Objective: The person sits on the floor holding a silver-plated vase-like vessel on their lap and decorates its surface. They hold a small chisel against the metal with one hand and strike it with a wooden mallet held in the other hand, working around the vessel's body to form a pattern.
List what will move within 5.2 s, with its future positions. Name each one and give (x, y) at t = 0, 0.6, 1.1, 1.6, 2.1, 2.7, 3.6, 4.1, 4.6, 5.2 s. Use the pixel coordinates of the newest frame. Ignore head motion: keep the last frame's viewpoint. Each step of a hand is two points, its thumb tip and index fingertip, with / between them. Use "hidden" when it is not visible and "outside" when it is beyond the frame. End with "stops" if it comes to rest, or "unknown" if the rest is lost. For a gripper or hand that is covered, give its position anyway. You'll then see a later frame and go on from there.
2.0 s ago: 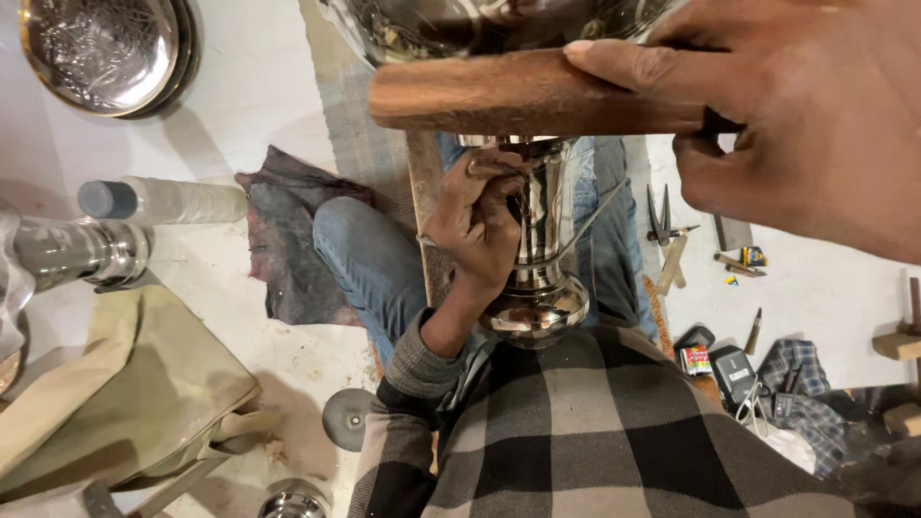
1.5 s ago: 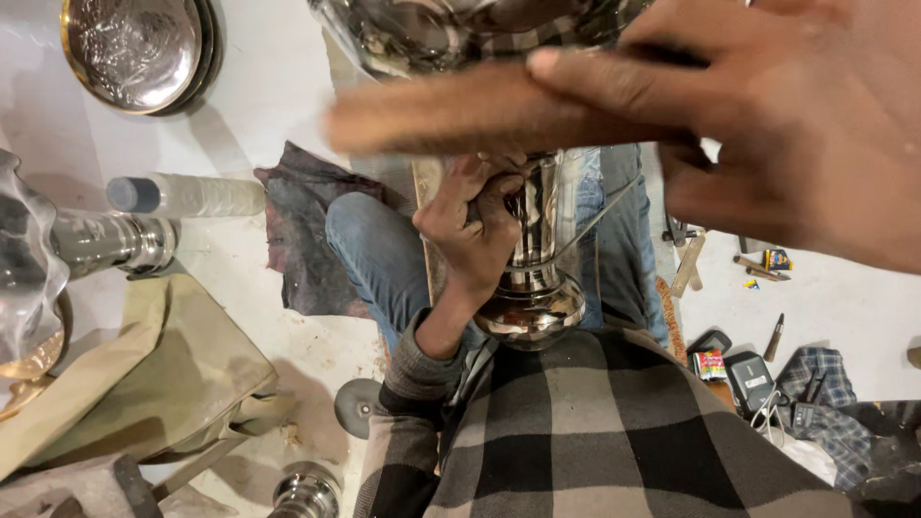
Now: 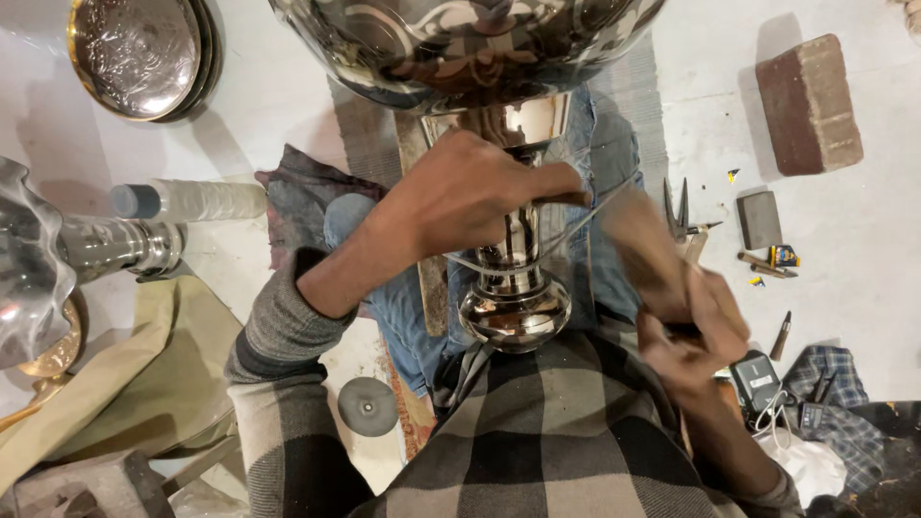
wooden mallet stick: (651, 262) (657, 210) (525, 120) (484, 114) (516, 100) (534, 118) (506, 118) (602, 140) (670, 234) (693, 273)
small metal chisel: (558, 199) (462, 175) (470, 172) (477, 168) (470, 167) (479, 171) (479, 175) (520, 181) (562, 188) (512, 171)
left hand: (499, 187)/(573, 185) (468, 174)/(445, 146) (470, 174)/(461, 140) (472, 176)/(459, 150) (467, 175)/(469, 157) (469, 176)/(467, 167) (477, 184)/(481, 170) (479, 207)/(507, 154) (512, 212)/(570, 167) (514, 189)/(526, 163)
right hand: (660, 307)/(704, 257) (623, 258)/(634, 234) (689, 135)/(544, 72) (642, 126)/(495, 52) (683, 150)/(551, 54) (709, 149)/(555, 62) (663, 152)/(537, 54) (727, 182)/(708, 138) (678, 297)/(690, 233) (623, 302)/(648, 297)

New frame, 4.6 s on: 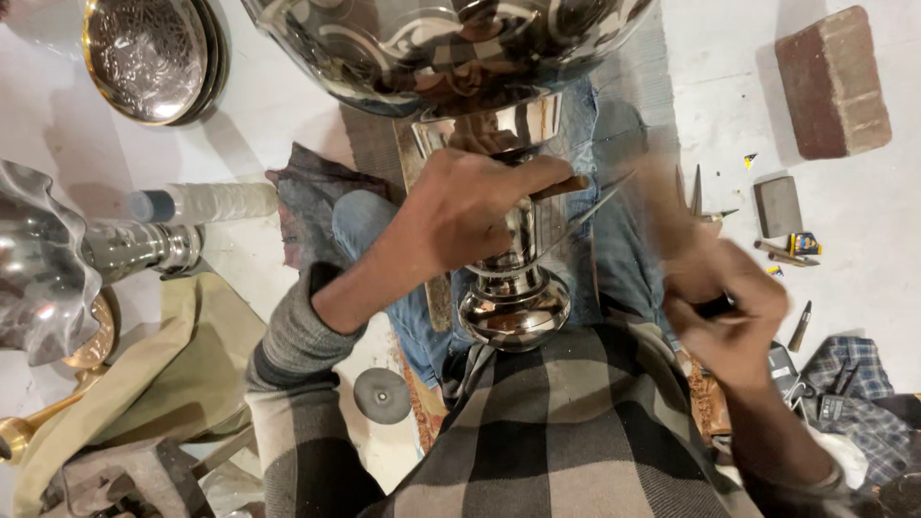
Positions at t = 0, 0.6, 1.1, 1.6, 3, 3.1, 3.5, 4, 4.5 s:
wooden mallet stick: (676, 230) (706, 266) (598, 159) (509, 108) (518, 107) (543, 160) (507, 77) (611, 83) (738, 129)
small metal chisel: (558, 189) (502, 176) (470, 176) (479, 178) (477, 193) (479, 192) (485, 190) (507, 179) (543, 195)
left hand: (509, 212)/(565, 167) (506, 193)/(513, 169) (468, 185)/(456, 160) (469, 192)/(472, 167) (473, 188)/(463, 181) (480, 188)/(468, 186) (473, 206)/(474, 169) (479, 231)/(486, 166) (500, 228)/(536, 175)
right hand: (686, 294)/(698, 229) (633, 296)/(659, 291) (658, 229)/(654, 153) (651, 157)/(598, 94) (678, 164)/(562, 71) (683, 173)/(547, 98) (662, 152)/(568, 33) (702, 156)/(665, 58) (705, 227)/(702, 155)

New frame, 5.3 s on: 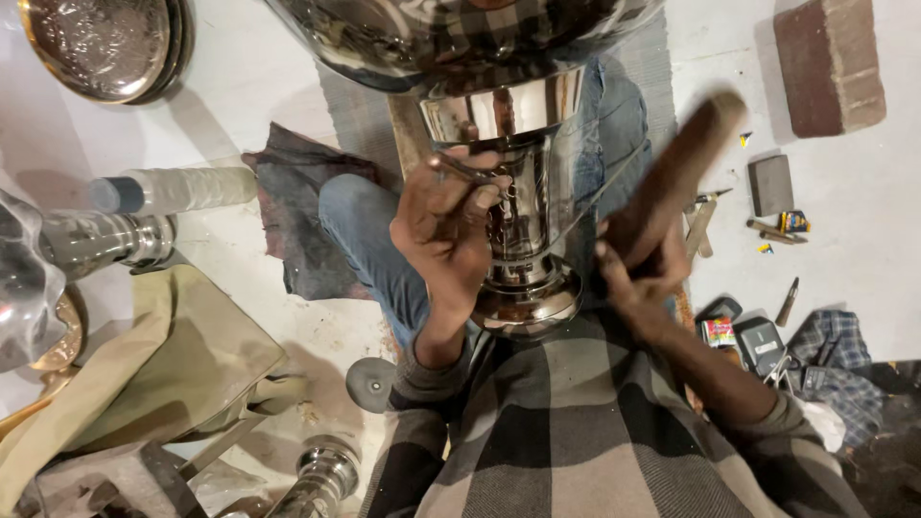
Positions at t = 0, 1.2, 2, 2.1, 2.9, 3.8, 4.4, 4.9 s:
wooden mallet stick: (673, 180) (489, 138) (572, 113) (625, 80) (728, 239) (602, 143) (541, 148) (515, 170)
small metal chisel: (466, 171) (500, 185) (512, 174) (519, 172) (581, 210) (508, 178) hidden hidden
left hand: (486, 189)/(466, 153) (490, 186)/(489, 176) (498, 197)/(512, 164) (495, 199)/(514, 161) (525, 228)/(607, 190) (479, 199)/(500, 159) (482, 209)/(506, 173) (484, 215)/(495, 205)
right hand: (613, 239)/(626, 219) (663, 164)/(546, 79) (709, 168)/(647, 86) (705, 169)/(661, 68) (662, 276)/(695, 250) (675, 221)/(669, 134) (688, 171)/(599, 76) (684, 186)/(579, 126)

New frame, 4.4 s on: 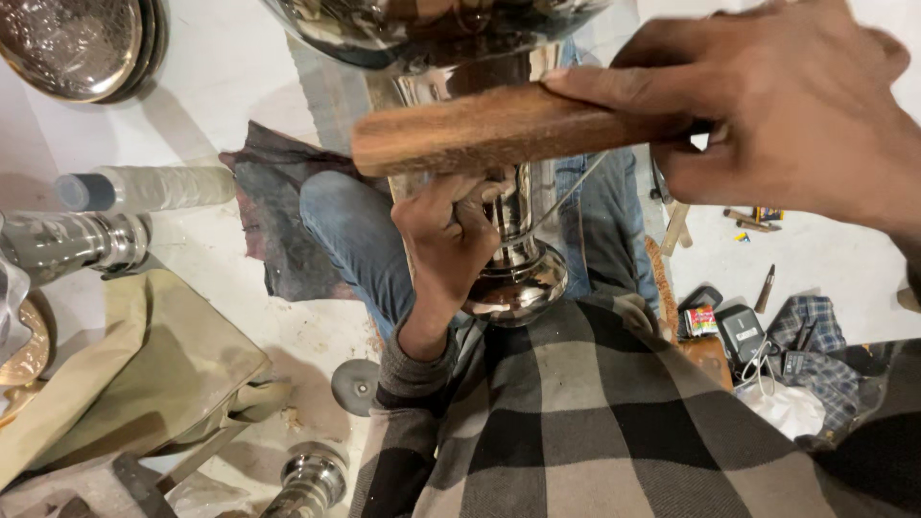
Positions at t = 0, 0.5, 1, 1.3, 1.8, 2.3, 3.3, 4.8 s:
wooden mallet stick: (521, 124) (496, 145) (504, 126) (543, 165) (628, 118) (669, 230) (584, 153) (578, 173)
small metal chisel: hidden hidden (494, 186) (508, 184) (530, 181) (567, 206) hidden hidden
left hand: (465, 190)/(487, 151) (466, 198)/(477, 186) (468, 203)/(484, 181) (465, 204)/(486, 174) (486, 227)/(518, 165) (524, 204)/(583, 191) (480, 221)/(499, 171) (496, 235)/(519, 180)
right hand: (663, 143)/(574, 48) (660, 158)/(557, 96) (659, 153)/(579, 67) (665, 172)/(605, 111) (669, 194)/(670, 107) (654, 275)/(668, 219) (699, 189)/(680, 101) (670, 210)/(649, 120)

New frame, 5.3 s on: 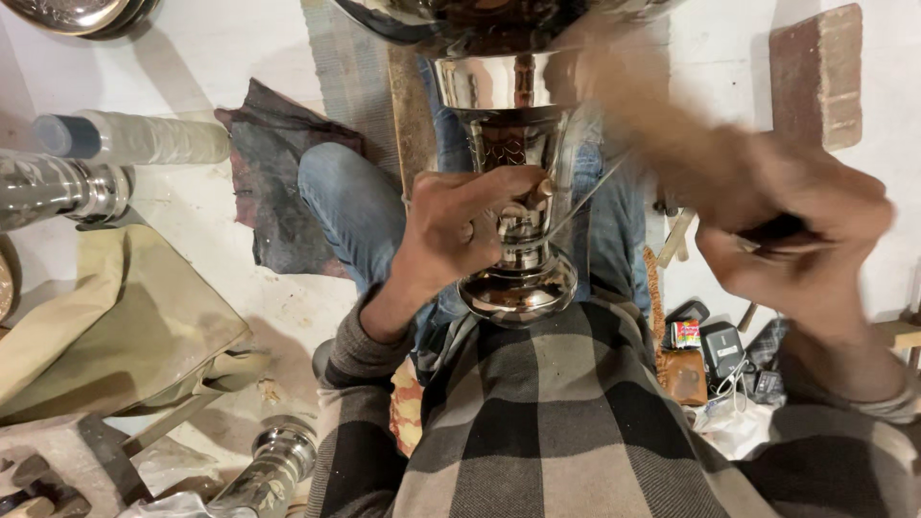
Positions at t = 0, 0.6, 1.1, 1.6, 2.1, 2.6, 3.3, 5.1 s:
wooden mallet stick: (676, 141) (560, 70) (630, 119) (637, 171) (591, 118) (561, 130) (573, 177) (744, 127)
small metal chisel: (532, 194) (522, 188) (480, 193) (547, 194) (516, 192) (512, 202) hidden (433, 212)
left hand: (497, 222)/(531, 178) (494, 230)/(507, 184) (487, 199)/(470, 164) (489, 217)/(543, 174) (490, 217)/(515, 186) (484, 212)/(508, 189) (498, 234)/(530, 202) (465, 222)/(440, 198)
right hand: (720, 209)/(743, 154) (637, 175)/(568, 93) (625, 197)/(657, 107) (665, 256)/(682, 186) (704, 199)/(647, 117) (694, 186)/(671, 105) (689, 185)/(666, 119) (673, 159)/(713, 75)

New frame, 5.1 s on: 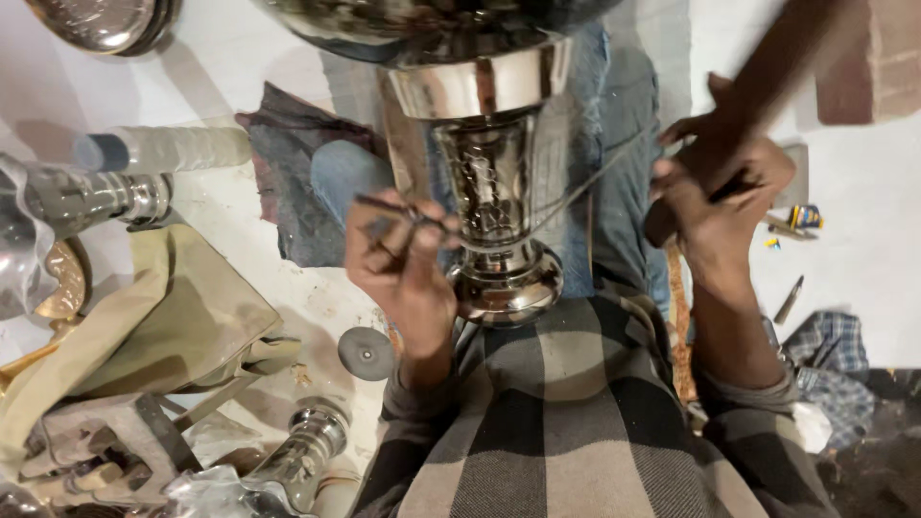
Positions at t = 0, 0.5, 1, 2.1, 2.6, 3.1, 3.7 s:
wooden mallet stick: (741, 108) (758, 59) (777, 7) (641, 2) (702, 72) (677, 225) (647, 181)
small metal chisel: (407, 214) (439, 222) (414, 185) (476, 114) (547, 102) (582, 154) (532, 114)
large silver-plated vase: (481, 83) (493, 69) (504, 56) (476, 72) stops
left hand: (442, 223)/(414, 200) (460, 238)/(436, 207) (434, 196)/(414, 167) (468, 139)/(465, 94) (486, 157)/(539, 72) (528, 141)/(580, 126) (463, 149)/(525, 85)

